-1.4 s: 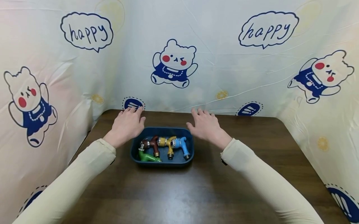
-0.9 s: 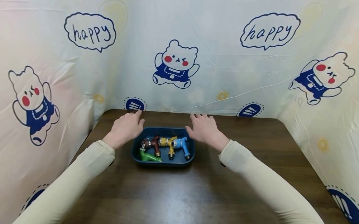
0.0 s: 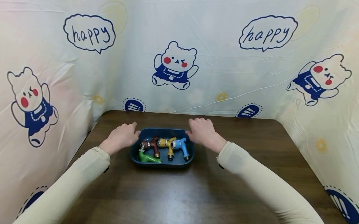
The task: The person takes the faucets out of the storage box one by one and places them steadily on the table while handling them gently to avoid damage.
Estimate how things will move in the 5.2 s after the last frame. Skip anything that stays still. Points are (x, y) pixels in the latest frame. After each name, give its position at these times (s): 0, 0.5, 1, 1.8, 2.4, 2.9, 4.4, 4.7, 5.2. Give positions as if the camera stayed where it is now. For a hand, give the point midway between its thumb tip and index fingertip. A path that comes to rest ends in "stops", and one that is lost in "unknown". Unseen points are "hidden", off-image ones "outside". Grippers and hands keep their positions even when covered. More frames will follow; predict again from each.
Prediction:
left hand: (132, 129) (131, 144) stops
right hand: (184, 131) (182, 132) (181, 136) (178, 140) (177, 142) (174, 145) (175, 148) stops

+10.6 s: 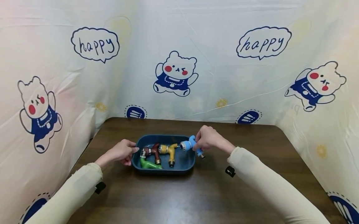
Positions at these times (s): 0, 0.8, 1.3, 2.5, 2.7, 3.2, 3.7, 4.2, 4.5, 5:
light blue faucet: (192, 144) (199, 143) (202, 144) (212, 142) (214, 142) (215, 143) (216, 143) (218, 142) stops
right hand: (189, 148) (198, 147) (201, 147) (209, 146) (211, 146) (212, 146) (213, 147) (215, 146) stops

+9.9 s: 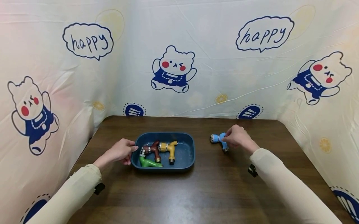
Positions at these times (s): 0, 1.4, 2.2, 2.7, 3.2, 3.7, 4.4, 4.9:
right hand: (219, 140) (217, 140) (213, 140) (211, 139) (208, 141) (203, 141) (197, 141) (194, 139)

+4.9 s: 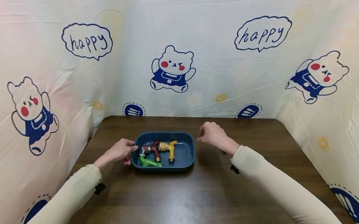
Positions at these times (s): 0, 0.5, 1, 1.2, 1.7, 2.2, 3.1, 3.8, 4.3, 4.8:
right hand: (193, 139) (189, 138) (186, 139) (185, 140) (181, 140) (177, 142) (172, 147) (169, 150) (168, 150) (165, 150)

